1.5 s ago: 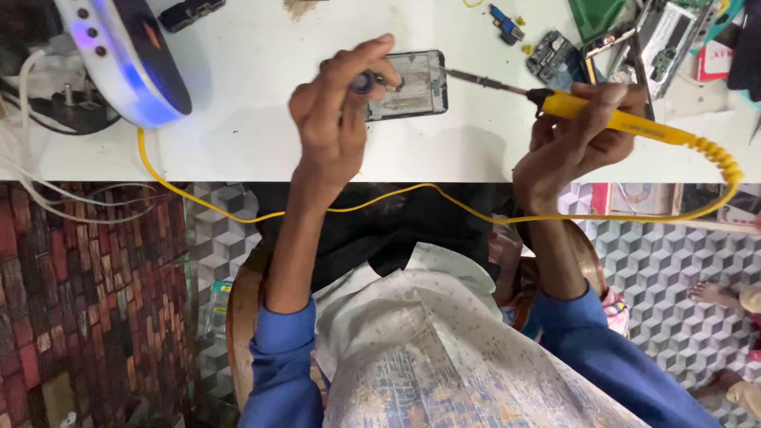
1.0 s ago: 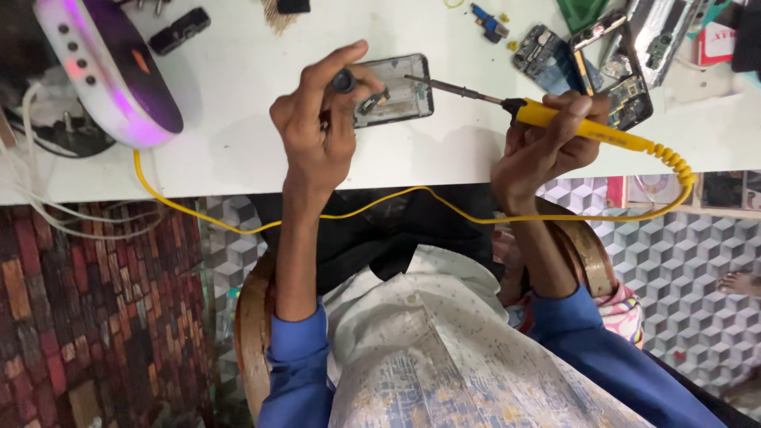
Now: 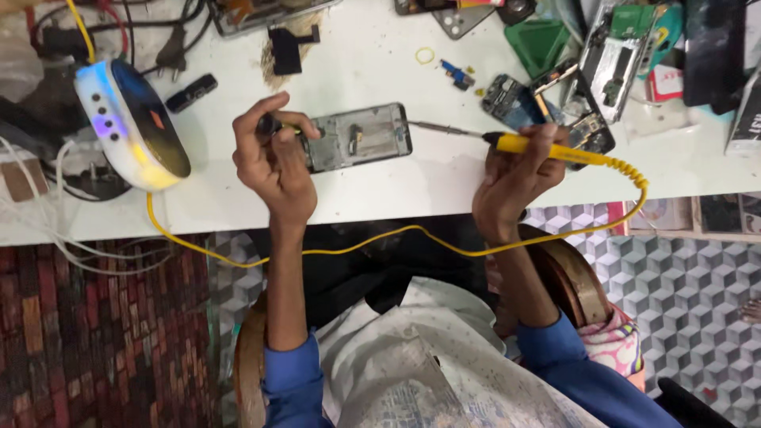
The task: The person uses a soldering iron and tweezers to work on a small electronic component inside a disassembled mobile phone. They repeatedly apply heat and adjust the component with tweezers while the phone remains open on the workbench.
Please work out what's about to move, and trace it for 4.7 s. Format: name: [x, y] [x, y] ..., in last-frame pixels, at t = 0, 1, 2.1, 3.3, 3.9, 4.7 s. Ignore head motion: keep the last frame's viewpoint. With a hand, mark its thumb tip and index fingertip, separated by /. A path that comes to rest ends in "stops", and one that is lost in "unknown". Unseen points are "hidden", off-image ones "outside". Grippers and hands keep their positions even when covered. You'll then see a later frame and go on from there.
black-handled precision screwdriver: [272, 124] [327, 128] [308, 130] [304, 124] [281, 129] [305, 130]
left hand: [281, 125]/[276, 96] [331, 123]/[339, 103] [317, 136]/[320, 111] [313, 125]/[322, 100] [292, 139]/[297, 106] [311, 135]/[325, 104]

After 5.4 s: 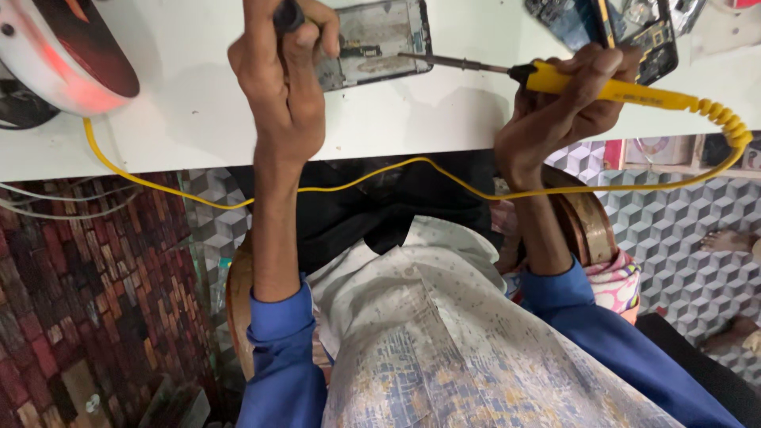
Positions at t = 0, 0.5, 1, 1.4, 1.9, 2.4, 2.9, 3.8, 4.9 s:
yellow soldering iron: [561, 81] [550, 48] [542, 46] [535, 49] [545, 35] [542, 41] [539, 40] outside outside
black-handled precision screwdriver: [290, 18] [305, 27] [305, 16] [300, 12] [311, 19] [309, 21] [312, 22] [318, 33] outside
left hand: [306, 27]/outside [316, 30]/outside [313, 25]/outside [309, 24]/outside [315, 22]/outside [315, 22]/outside [317, 22]/outside [328, 24]/outside outside
right hand: [616, 70]/[582, 72] [601, 28]/[572, 20] [597, 26]/[550, 41] [584, 26]/[541, 45] [600, 8]/[554, 25] [596, 9]/[554, 28] [591, 6]/[549, 29] outside outside

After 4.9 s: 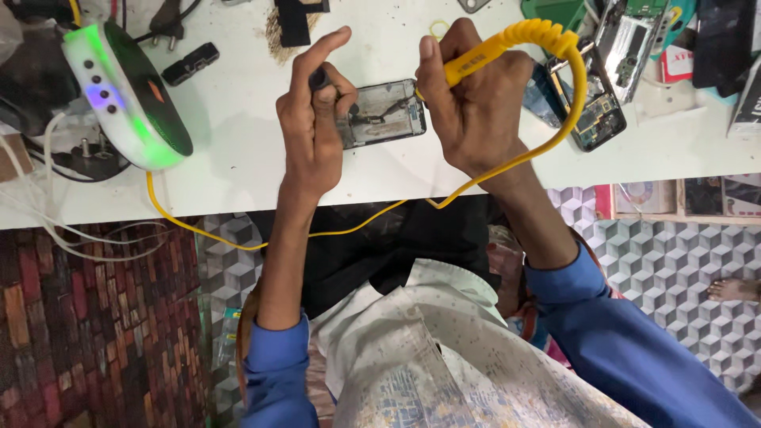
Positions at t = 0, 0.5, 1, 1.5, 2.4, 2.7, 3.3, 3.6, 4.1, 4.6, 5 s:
yellow soldering iron: [458, 68] [451, 81] [472, 74] [503, 72] outside outside outside outside [530, 119] [518, 117] [514, 115]
black-handled precision screwdriver: [320, 81] [342, 77] [329, 86] [330, 90] [334, 87] [334, 89] [334, 94] [329, 89] [319, 96] [321, 99] [323, 105]
left hand: [332, 89]/[347, 40] [348, 79]/[370, 35] [339, 93]/[352, 40] [343, 91]/[353, 39] [341, 87]/[357, 39] [342, 89]/[355, 44] [341, 93]/[356, 46] [335, 91]/[349, 44] [328, 103]/[338, 56] [327, 102]/[341, 60] [329, 106]/[340, 62]
right hand: [422, 54]/[430, 80] [422, 85]/[427, 87] [442, 88]/[431, 75] [506, 61]/[501, 58] outside outside outside outside [566, 105]/[544, 113] [552, 98]/[527, 109] [544, 99]/[521, 108]

